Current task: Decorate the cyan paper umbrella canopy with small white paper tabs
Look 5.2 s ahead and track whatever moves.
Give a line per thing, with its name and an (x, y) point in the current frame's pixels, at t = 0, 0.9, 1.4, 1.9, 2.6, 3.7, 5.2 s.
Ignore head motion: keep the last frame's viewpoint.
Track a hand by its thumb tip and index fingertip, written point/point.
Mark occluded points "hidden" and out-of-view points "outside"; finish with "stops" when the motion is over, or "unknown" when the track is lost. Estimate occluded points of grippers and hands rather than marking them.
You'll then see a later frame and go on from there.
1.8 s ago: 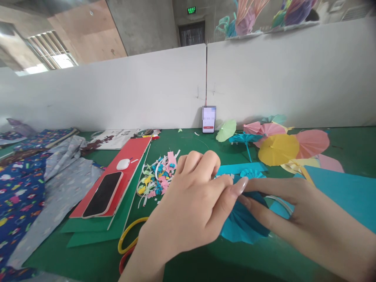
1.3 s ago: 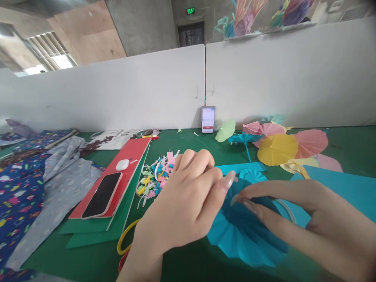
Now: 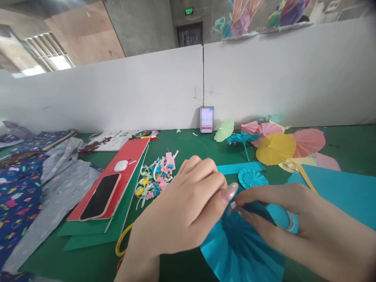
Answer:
cyan pleated paper umbrella canopy: (242, 241) (248, 239) (235, 226) (230, 216) (230, 210) (231, 203) (234, 207)
small white paper tab: (233, 205) (227, 202) (222, 200) hidden hidden hidden hidden
left hand: (226, 188)/(218, 206) (223, 196)/(224, 215) (217, 184)/(221, 198) (217, 171)/(215, 186) (216, 170)/(217, 184) (220, 166)/(220, 182) (222, 168)/(222, 183)
right hand: (244, 213)/(230, 216) (243, 228)/(234, 204) (231, 194)/(223, 196) (227, 189)/(213, 177) (230, 182)/(213, 174) (232, 181)/(216, 177) (232, 182)/(215, 172)

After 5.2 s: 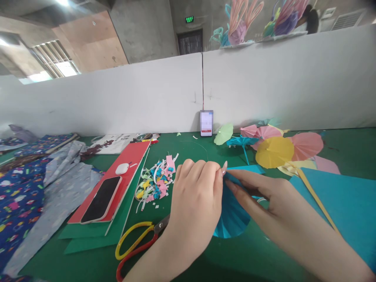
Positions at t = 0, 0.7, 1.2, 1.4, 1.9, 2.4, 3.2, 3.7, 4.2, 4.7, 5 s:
cyan pleated paper umbrella canopy: (230, 208) (230, 208) (236, 240) outside (217, 239) (221, 241) (221, 243) (226, 234) (225, 232) (224, 235) (219, 233)
left hand: (219, 171)/(219, 186) (227, 171)/(214, 186) (224, 198)/(216, 197) (204, 232)/(201, 240) (161, 231)/(154, 234) (178, 220)/(177, 211) (188, 216)/(187, 223) (229, 206)/(224, 219) (231, 199)/(225, 219) (227, 201)/(221, 223) (219, 196)/(216, 218)
right hand: (229, 185)/(212, 175) (234, 191)/(223, 193) (239, 207)/(229, 182) (220, 242)/(205, 207) (213, 226)/(212, 222) (217, 224)/(215, 223) (217, 225)/(216, 225) (233, 208)/(228, 210) (234, 213)/(239, 230) (231, 214)/(237, 234) (237, 206)/(235, 227)

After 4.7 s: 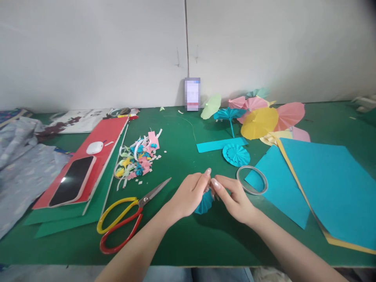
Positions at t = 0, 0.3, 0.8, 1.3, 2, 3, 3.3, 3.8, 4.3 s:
cyan pleated paper umbrella canopy: (204, 201) (200, 200) (198, 198) (191, 207) (213, 160) (206, 146) (206, 145) (206, 139) (208, 139)
small white paper tab: hidden hidden (200, 155) (195, 158) (195, 120) (170, 62) (177, 62) (182, 65) (181, 66)
left hand: (210, 171)/(202, 191) (201, 166)/(197, 187) (199, 172)/(201, 157) (199, 173)/(198, 158) (198, 150)/(197, 121) (186, 134)/(170, 60) (190, 135)/(175, 58) (193, 137)/(181, 59) (191, 138)/(181, 62)
right hand: (213, 182)/(217, 199) (219, 174)/(216, 193) (204, 181)/(208, 194) (203, 195)/(203, 207) (214, 131)/(215, 145) (211, 117)/(205, 135) (213, 115)/(205, 129) (213, 117)/(203, 126) (211, 117)/(203, 128)

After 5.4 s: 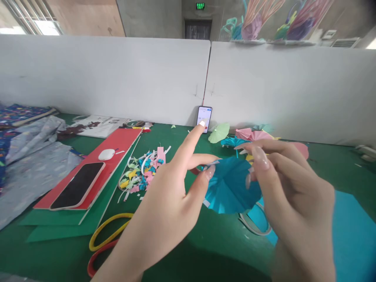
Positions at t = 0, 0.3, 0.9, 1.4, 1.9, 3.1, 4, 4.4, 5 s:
cyan pleated paper umbrella canopy: (230, 185) (232, 194) (227, 186) (227, 185) (226, 184) (224, 188) (218, 198) (219, 209) (227, 210)
small white paper tab: (203, 124) (209, 125) (207, 124) (208, 122) (204, 123) (201, 167) (209, 165) hidden hidden
left hand: (210, 169)/(203, 123) (212, 172)/(209, 124) (215, 171)/(207, 124) (216, 168)/(208, 123) (215, 168)/(205, 123) (196, 138)/(201, 171) (209, 155)/(205, 174) (211, 160)/(205, 174) (218, 163)/(209, 173)
right hand: (250, 161)/(247, 184) (235, 165)/(225, 172) (232, 162)/(223, 170) (229, 165)/(220, 168) (237, 163)/(225, 175) (225, 163)/(220, 158) (220, 172)/(204, 168) (217, 177)/(201, 169) (224, 176)/(209, 181)

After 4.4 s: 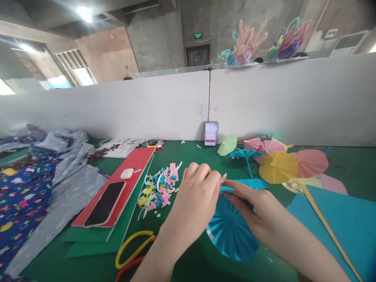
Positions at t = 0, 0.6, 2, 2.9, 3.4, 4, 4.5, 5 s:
cyan pleated paper umbrella canopy: (233, 225) (240, 226) (252, 231) (245, 225) (247, 235) (243, 237) (242, 200) (245, 197)
small white paper tab: hidden hidden (232, 178) (239, 177) (235, 187) (230, 201) (243, 217) (240, 218)
left hand: (220, 179)/(217, 191) (227, 181)/(220, 190) (223, 174)/(234, 182) (221, 205)/(239, 178) (221, 201)/(224, 177) (231, 219)/(221, 223) (229, 205)/(241, 243) (227, 214)/(230, 243)
right hand: (228, 194)/(212, 186) (234, 193)/(221, 198) (247, 193)/(236, 204) (241, 185)/(225, 187) (243, 191)/(225, 189) (233, 201)/(218, 191) (242, 205)/(239, 178) (243, 208)/(243, 178)

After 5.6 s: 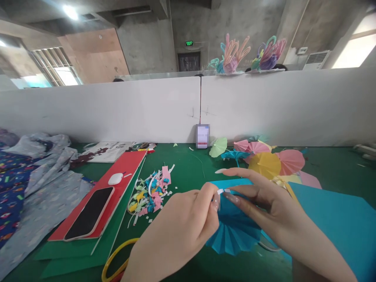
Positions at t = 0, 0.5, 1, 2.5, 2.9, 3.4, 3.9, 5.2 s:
cyan pleated paper umbrella canopy: (233, 222) (237, 229) (222, 223) (221, 226) (221, 227) (221, 225) (220, 220) (222, 229)
small white paper tab: (220, 191) (218, 193) (212, 192) (214, 194) (215, 195) (215, 194) hidden hidden
left hand: (214, 201)/(214, 210) (210, 199)/(215, 213) (205, 197)/(210, 206) (204, 199)/(208, 204) (204, 201)/(208, 206) (204, 198)/(207, 203) (205, 199)/(208, 204) (210, 182)/(205, 199)
right hand: (229, 192)/(220, 174) (227, 191)/(222, 172) (220, 196)/(209, 197) (220, 201)/(204, 192) (221, 201)/(205, 193) (220, 201)/(204, 195) (222, 200)/(204, 197) (220, 200)/(218, 205)

